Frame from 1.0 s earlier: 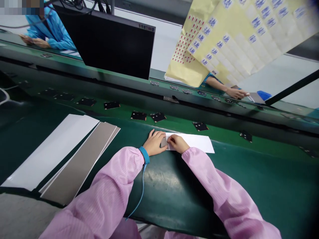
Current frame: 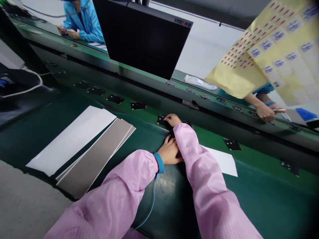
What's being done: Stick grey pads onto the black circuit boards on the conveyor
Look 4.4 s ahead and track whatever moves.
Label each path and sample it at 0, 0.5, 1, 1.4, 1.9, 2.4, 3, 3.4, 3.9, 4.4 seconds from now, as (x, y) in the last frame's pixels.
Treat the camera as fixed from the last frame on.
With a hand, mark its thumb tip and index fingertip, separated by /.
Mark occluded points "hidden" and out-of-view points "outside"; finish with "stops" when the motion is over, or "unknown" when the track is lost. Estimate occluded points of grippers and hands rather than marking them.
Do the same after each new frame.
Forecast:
small grey pad: hidden hidden hidden (185, 153) (186, 153) (164, 116) (166, 115) (170, 118) hidden hidden
right hand: (166, 119)/(165, 120) (173, 123)/(169, 120) (188, 134)/(184, 132) (187, 154)/(185, 154) (188, 151)/(187, 152) (165, 115)/(165, 116) (166, 115)/(166, 116) (176, 122)/(168, 119) (190, 152)/(185, 151) (186, 156)/(185, 156)

